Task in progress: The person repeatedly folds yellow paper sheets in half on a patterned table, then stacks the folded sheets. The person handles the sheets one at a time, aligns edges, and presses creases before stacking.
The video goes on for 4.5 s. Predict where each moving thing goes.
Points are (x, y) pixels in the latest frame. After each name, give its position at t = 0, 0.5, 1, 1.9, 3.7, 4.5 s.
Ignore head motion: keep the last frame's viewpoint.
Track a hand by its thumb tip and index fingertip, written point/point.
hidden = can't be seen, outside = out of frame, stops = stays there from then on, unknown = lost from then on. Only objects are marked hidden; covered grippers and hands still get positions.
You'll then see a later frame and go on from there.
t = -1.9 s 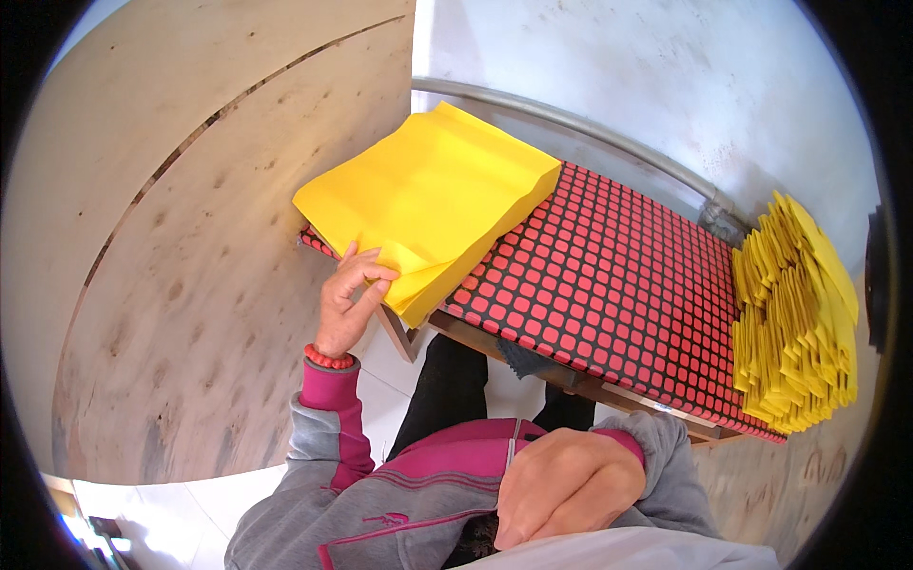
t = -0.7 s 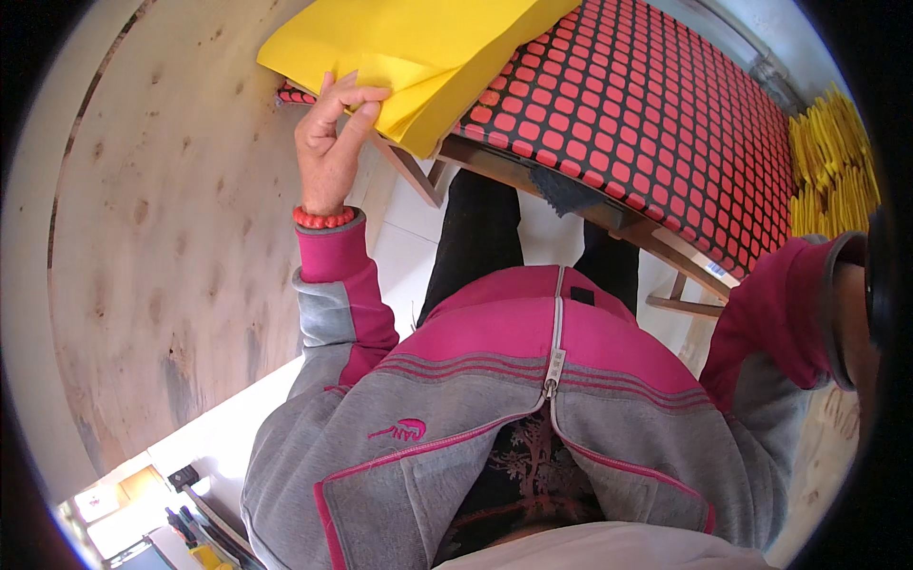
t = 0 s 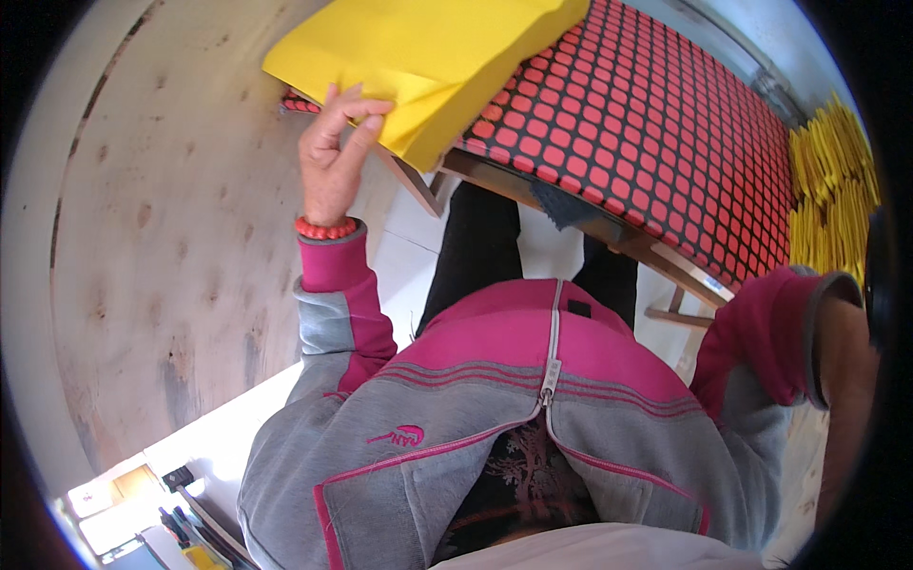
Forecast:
bunch of flat yellow paper sheets: (417, 43) (437, 60) (449, 61) (407, 111) (408, 58) (414, 36)
right hand: (811, 306)/(803, 279) (669, 239)/(648, 218) (608, 243)/(588, 228) (513, 247)/(497, 235) unknown

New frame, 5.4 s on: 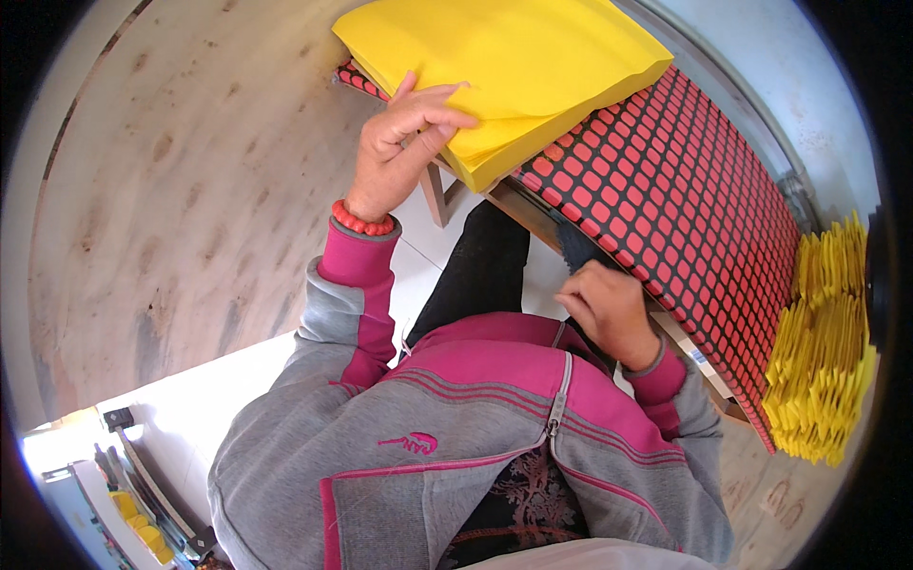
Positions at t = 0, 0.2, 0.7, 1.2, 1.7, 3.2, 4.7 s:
bunch of flat yellow paper sheets: (499, 57) (498, 56) (478, 39) (497, 57) (497, 65) (494, 72) (489, 77)
left hand: (447, 125)/(467, 128) (438, 114)/(466, 116) (437, 116)/(466, 112) (431, 124)/(459, 121) (447, 128)/(454, 123) (437, 114)/(435, 109) (433, 117)/(444, 114)
right hand: (560, 293)/(574, 290) (570, 215)/(581, 206) (504, 143)/(493, 119) (495, 148)/(493, 133) (496, 132)/(502, 120) (492, 141)/(498, 127) (495, 137)/(507, 121)

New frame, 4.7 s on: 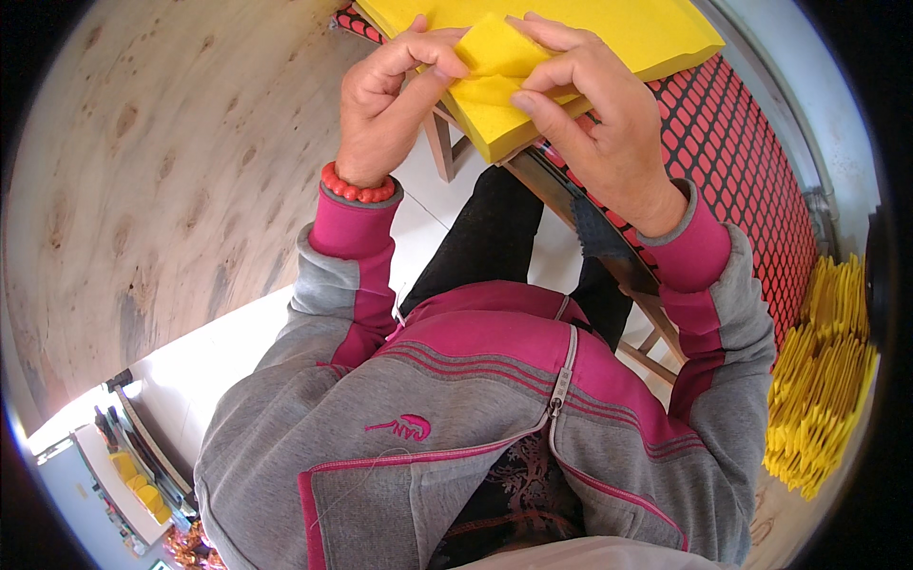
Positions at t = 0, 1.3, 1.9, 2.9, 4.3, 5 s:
bunch of flat yellow paper sheets: (521, 28) (519, 29) (505, 48) (540, 27) (520, 17) (518, 19)
left hand: (447, 70)/(460, 68) (453, 64)/(453, 50) (425, 52)/(416, 42) (441, 63)/(488, 58) (449, 74)/(479, 71) (457, 63)/(456, 49)
right hand: (522, 100)/(539, 83) (520, 110)/(536, 87) (556, 83)/(574, 53) (593, 260)/(601, 247) (528, 99)/(540, 87) (534, 101)/(552, 78)

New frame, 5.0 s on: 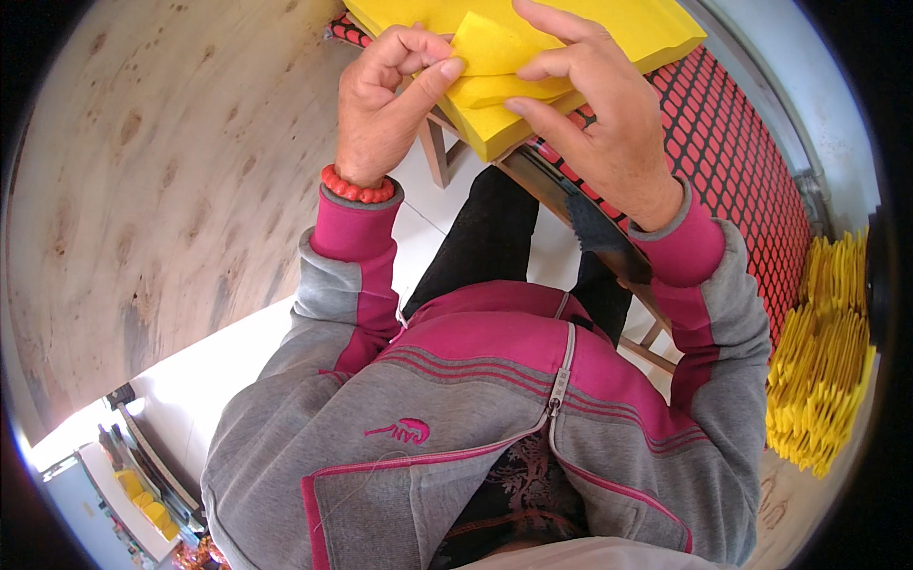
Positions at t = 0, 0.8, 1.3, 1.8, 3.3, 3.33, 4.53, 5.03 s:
bunch of flat yellow paper sheets: (506, 23) (512, 21) (513, 22) (503, 62) (505, 4) (504, 4) (510, 10) (512, 11)
left hand: (450, 67)/(448, 54) (438, 78)/(462, 74) (438, 81)/(460, 77) (434, 78)/(457, 66) (444, 79)/(475, 72) (444, 79)/(475, 72) (447, 63)/(446, 51) (442, 78)/(462, 67)
right hand: (524, 99)/(540, 77) (518, 95)/(527, 80) (508, 95)/(524, 74) (524, 274)/(527, 256) (515, 93)/(526, 80) stops

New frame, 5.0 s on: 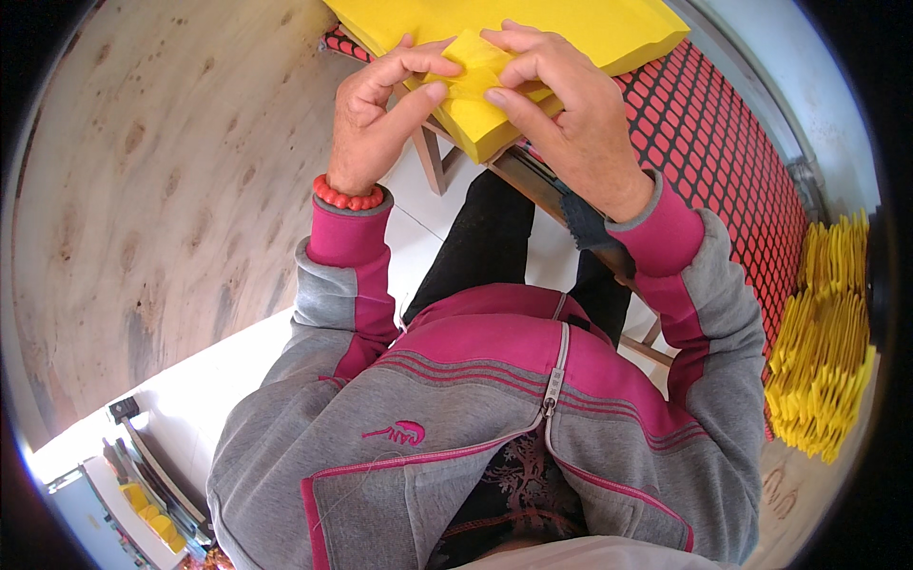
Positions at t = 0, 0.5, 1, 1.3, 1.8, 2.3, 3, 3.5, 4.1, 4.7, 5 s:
bunch of flat yellow paper sheets: (496, 17) (493, 17) (493, 17) (493, 24) (490, 38) (484, 64) (499, 40) (501, 26) (495, 30) (489, 34) (483, 38)
left hand: (433, 85)/(451, 74) (442, 79)/(444, 76) (435, 76)/(435, 62) (442, 89)/(432, 73) (446, 89)/(465, 86) (433, 73)/(459, 66) (438, 76)/(471, 75) (444, 79)/(474, 77) (436, 79)/(464, 70) (454, 85)/(456, 79) (435, 72)/(436, 60)
right hand: (500, 92)/(513, 82) (498, 94)/(509, 65) (498, 102)/(507, 89) (499, 88)/(512, 74) (528, 71)/(545, 46) (577, 257)/(580, 242) (565, 269)/(570, 253) (509, 136)/(504, 123) (496, 112)/(496, 100) (497, 105)/(507, 85) (488, 109)/(503, 83)

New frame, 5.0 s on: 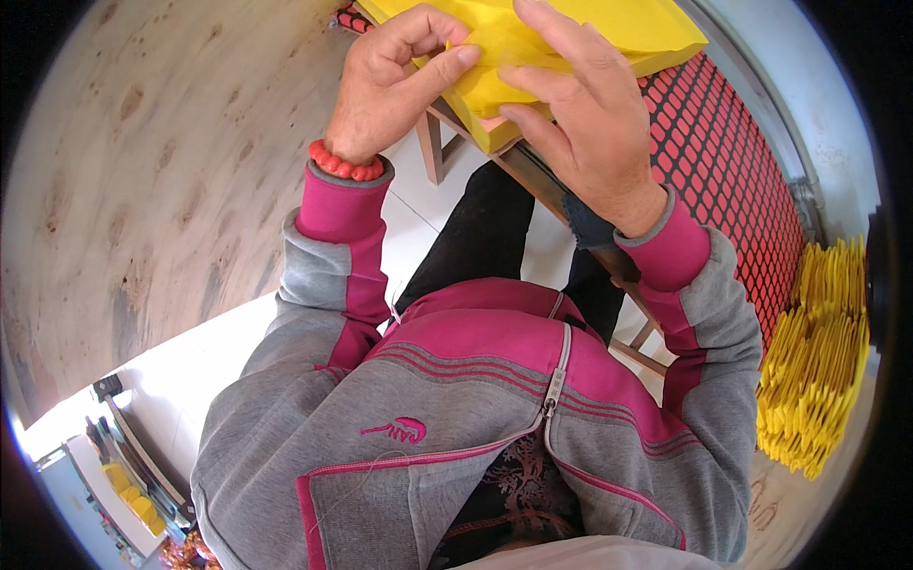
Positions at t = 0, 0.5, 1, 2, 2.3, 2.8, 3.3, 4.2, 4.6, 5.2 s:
left hand: (452, 56)/(454, 44) (446, 70)/(456, 58) (458, 65)/(462, 54) (453, 66)/(445, 42) (460, 71)/(439, 34) (450, 62)/(460, 58) (462, 71)/(463, 63) (462, 78)/(466, 68) (441, 57)/(439, 47) (449, 68)/(447, 51)
right hand: (506, 97)/(525, 71) (513, 103)/(535, 91) (515, 99)/(538, 79) (513, 98)/(536, 78) (517, 100)/(532, 80) (517, 104)/(526, 86) (517, 101)/(539, 83) stops

